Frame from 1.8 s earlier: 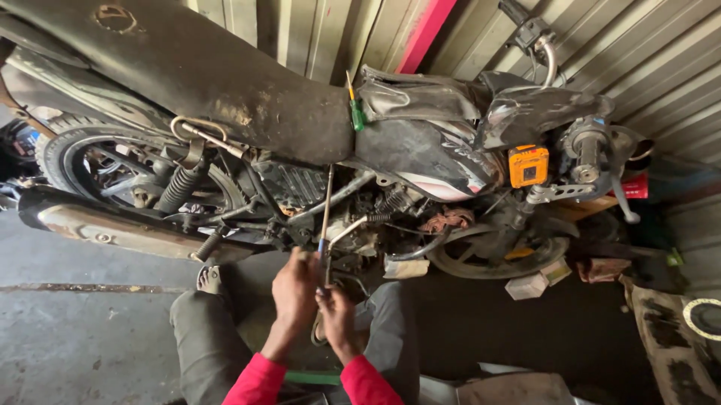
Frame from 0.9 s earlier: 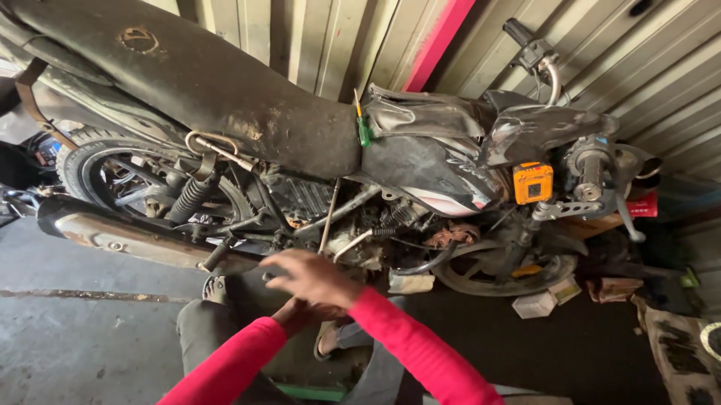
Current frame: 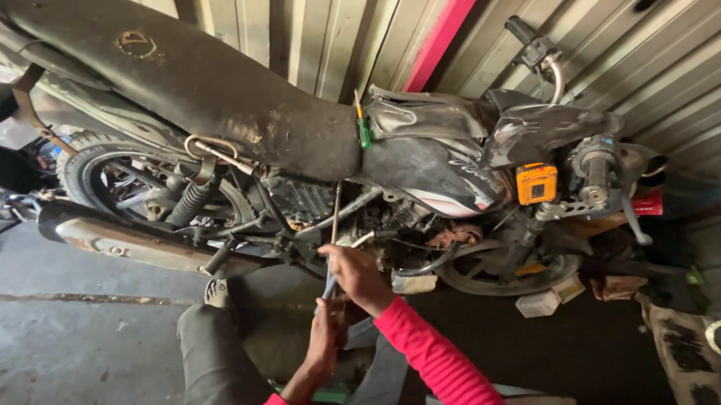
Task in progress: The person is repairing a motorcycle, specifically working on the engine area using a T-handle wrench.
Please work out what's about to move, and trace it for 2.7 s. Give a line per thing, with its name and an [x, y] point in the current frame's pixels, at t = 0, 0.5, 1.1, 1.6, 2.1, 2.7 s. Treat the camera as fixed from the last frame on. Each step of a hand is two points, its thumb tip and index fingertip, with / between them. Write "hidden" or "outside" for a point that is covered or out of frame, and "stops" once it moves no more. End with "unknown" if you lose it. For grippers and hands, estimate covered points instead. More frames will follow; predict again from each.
left hand: [329, 301]/[340, 321] [321, 275]/[318, 281] [319, 300]/[324, 283] [323, 280]/[306, 275] [321, 298]/[333, 272] [327, 275]/[313, 271]
right hand: [333, 264]/[323, 251] [354, 293]/[343, 292] [342, 294]/[329, 274] [322, 297]/[319, 289] [351, 298]/[343, 277] [327, 292]/[324, 283]

